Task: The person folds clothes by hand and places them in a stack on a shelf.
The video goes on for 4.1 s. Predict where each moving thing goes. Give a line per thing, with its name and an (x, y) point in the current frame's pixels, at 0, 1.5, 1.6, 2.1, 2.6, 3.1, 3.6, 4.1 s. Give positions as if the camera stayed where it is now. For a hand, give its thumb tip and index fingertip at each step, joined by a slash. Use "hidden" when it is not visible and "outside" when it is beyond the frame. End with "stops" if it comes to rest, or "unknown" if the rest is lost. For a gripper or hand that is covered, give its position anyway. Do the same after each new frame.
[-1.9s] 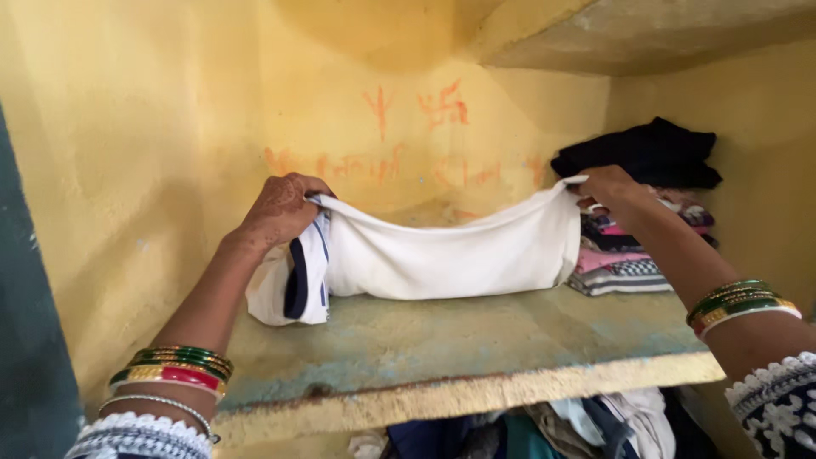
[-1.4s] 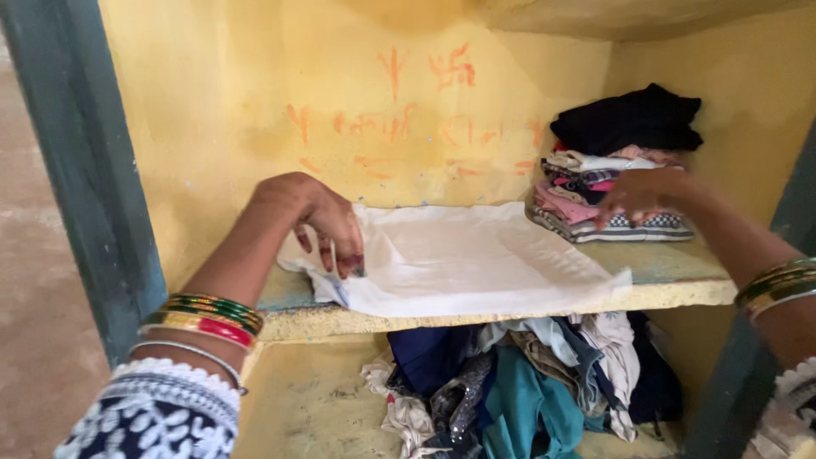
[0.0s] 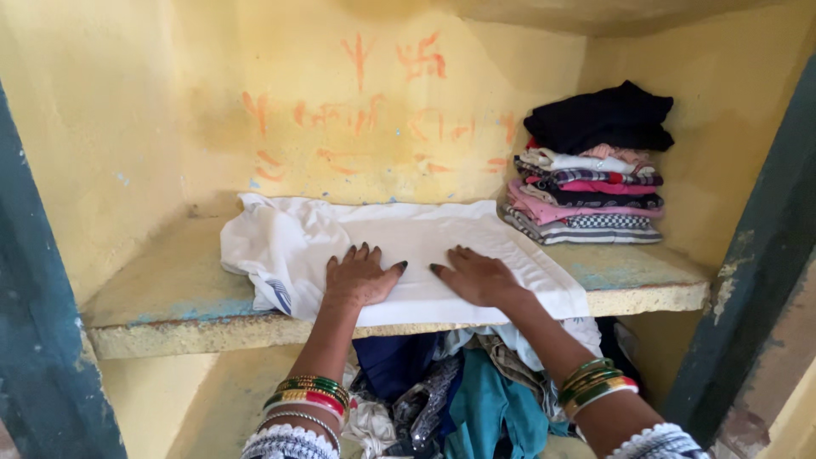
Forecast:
white T-shirt with navy trim: (411, 249) (399, 260) (399, 259) (392, 247) (391, 241) (395, 239) (407, 257) (415, 255)
left hand: (402, 267)/(377, 247) (446, 334)/(457, 319) (449, 323)/(464, 311) (446, 294)/(445, 279) (442, 276)/(437, 269) (442, 293)/(426, 271) (372, 299)/(377, 282) (296, 263)/(295, 249)
right hand: (435, 268)/(452, 252) (477, 313)/(465, 283) (484, 337)/(464, 290) (532, 289)/(513, 273) (485, 298)/(478, 270) (565, 277)/(547, 267) (580, 260)/(569, 255) (586, 230)/(581, 210)

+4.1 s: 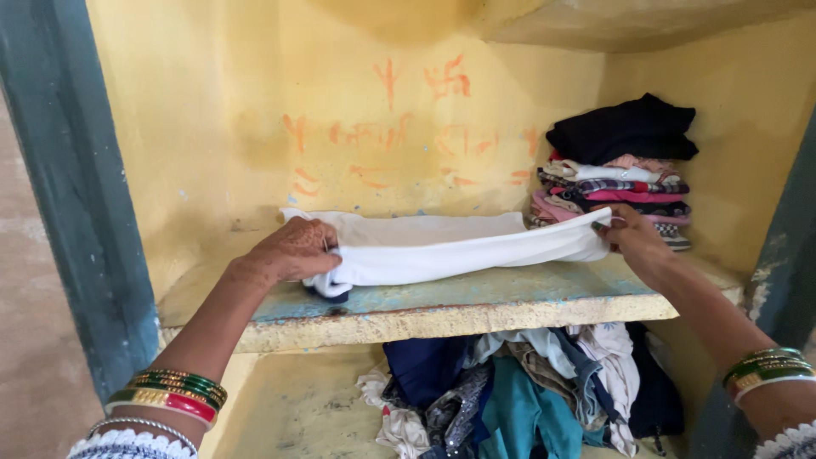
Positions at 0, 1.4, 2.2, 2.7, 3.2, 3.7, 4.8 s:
white T-shirt with navy trim: (440, 258) (406, 196) (413, 247) (399, 240) (397, 242) (411, 241) (408, 238)
left hand: (334, 262)/(332, 250) (263, 129)/(264, 127) (271, 221)/(278, 225) (278, 218)/(260, 205) (383, 229)/(373, 221) (411, 254)/(405, 238) (414, 252)/(407, 240)
right hand: (603, 235)/(597, 216) (577, 157)/(562, 163) (572, 211)/(565, 212) (530, 221)/(529, 206) (448, 227)/(450, 225) (446, 254)/(449, 238) (562, 243)/(555, 234)

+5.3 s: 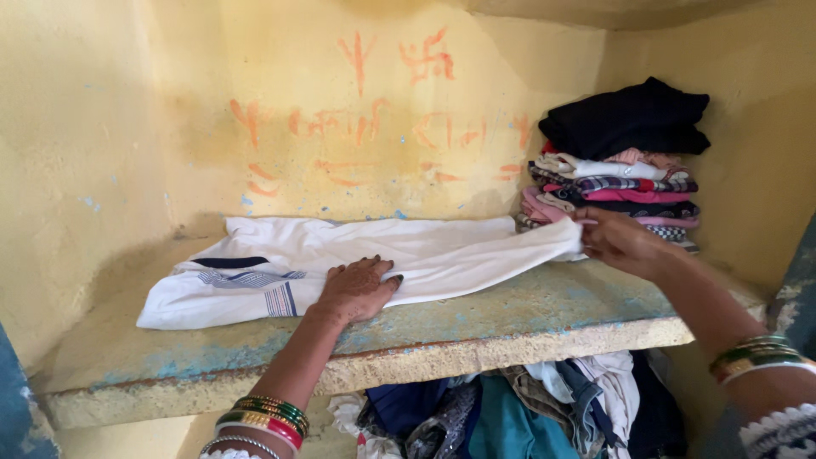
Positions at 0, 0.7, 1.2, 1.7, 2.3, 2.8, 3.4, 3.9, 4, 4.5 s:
white T-shirt with navy trim: (389, 261) (396, 264) (393, 265) (384, 268) (360, 255) (373, 257) (363, 249) (407, 272) (404, 278) (396, 279)
left hand: (397, 279)/(388, 263) (397, 285)/(388, 264) (380, 265)/(374, 254) (359, 257)/(353, 251) (423, 270)/(415, 253) (438, 278)/(426, 257) (410, 275)/(399, 261) (415, 264)/(402, 256) (417, 261)/(399, 248) (411, 268)/(391, 259)
right hand: (582, 239)/(567, 220) (446, 281)/(444, 261) (527, 256)/(522, 248) (536, 236)/(534, 229) (465, 250)/(458, 240) (501, 271)/(504, 249) (531, 261)/(522, 246) (573, 235)/(576, 230) (581, 242)/(579, 237) (594, 243)/(593, 218)

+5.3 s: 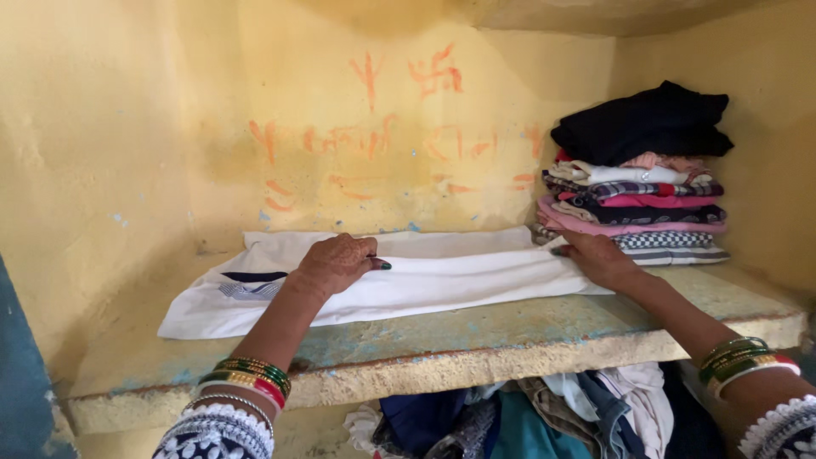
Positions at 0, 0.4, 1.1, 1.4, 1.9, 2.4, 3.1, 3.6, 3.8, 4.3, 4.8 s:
white T-shirt with navy trim: (395, 280) (399, 271) (382, 265) (379, 263) (392, 280) (385, 284) stops
left hand: (379, 265)/(365, 260) (373, 275)/(362, 258) (444, 283)/(429, 262) (446, 278)/(430, 258) (406, 233)/(397, 230) (365, 228)/(369, 222) (365, 237)/(369, 229) (375, 230)/(370, 220) (369, 220)/(366, 219) (352, 214)/(357, 208) (368, 233)/(375, 231)
right hand: (565, 249)/(565, 241) (552, 255)/(554, 224) (511, 278)/(515, 257) (511, 270)/(516, 250) (480, 213)/(476, 214) (507, 221)/(502, 218) (501, 223)/(500, 215) (508, 214)/(509, 205) (507, 208)/(512, 201) (514, 208)/(512, 205) (504, 227)/(510, 218)

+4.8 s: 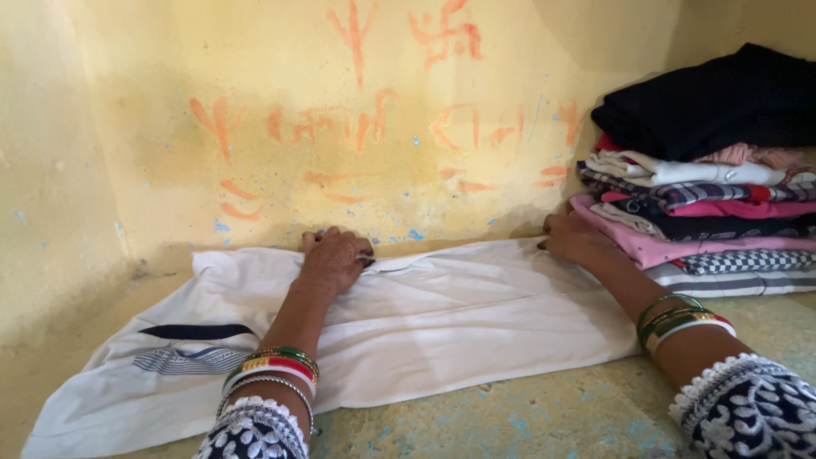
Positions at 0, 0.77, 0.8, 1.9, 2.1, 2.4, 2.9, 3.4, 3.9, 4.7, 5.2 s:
white T-shirt with navy trim: (380, 328) (380, 327) (381, 327) (378, 322) (379, 323) (378, 325) (381, 319) (380, 319) (381, 322) (398, 319) (399, 356)
left hand: (361, 261)/(370, 256) (345, 231)/(346, 230) (346, 232)/(348, 231) (350, 227)/(339, 219) (353, 230)/(340, 219) (329, 258)/(336, 242) (350, 246)/(329, 224) (314, 245)/(315, 244) (326, 239)/(306, 222) (315, 248)/(304, 233) (271, 363)/(294, 336)
right hand: (544, 242)/(550, 229) (567, 201)/(562, 196) (568, 200)/(562, 195) (563, 212)/(559, 202) (560, 216)/(558, 204) (568, 212)/(566, 202) (572, 211)/(571, 198) (575, 209)/(570, 200) (573, 212)/(569, 203) (608, 213)/(596, 205) (649, 286)/(625, 279)

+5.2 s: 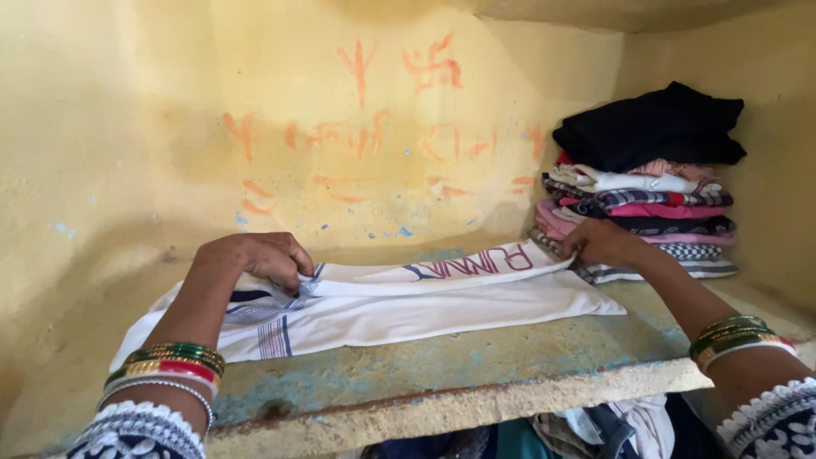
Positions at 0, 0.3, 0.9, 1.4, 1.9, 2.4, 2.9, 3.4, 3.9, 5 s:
white T-shirt with navy trim: (389, 303) (389, 302) (380, 296) (371, 298) (369, 302) (367, 301) (371, 304) stops
left hand: (297, 292)/(312, 281) (340, 255)/(322, 259) (393, 254)/(391, 250) (392, 256)/(390, 253) (393, 256)/(389, 252) (376, 249)/(378, 247) (419, 247)/(417, 238) (427, 267)/(420, 246) (415, 246)/(411, 246) (296, 259)/(318, 250)
right hand: (583, 261)/(567, 257) (568, 238)/(552, 238) (528, 240)/(521, 235) (543, 234)/(536, 230) (530, 223)/(525, 222) (524, 246)/(518, 238) (456, 243)/(450, 235) (508, 268)/(505, 249) (565, 283)/(539, 276) (426, 264)/(416, 254)

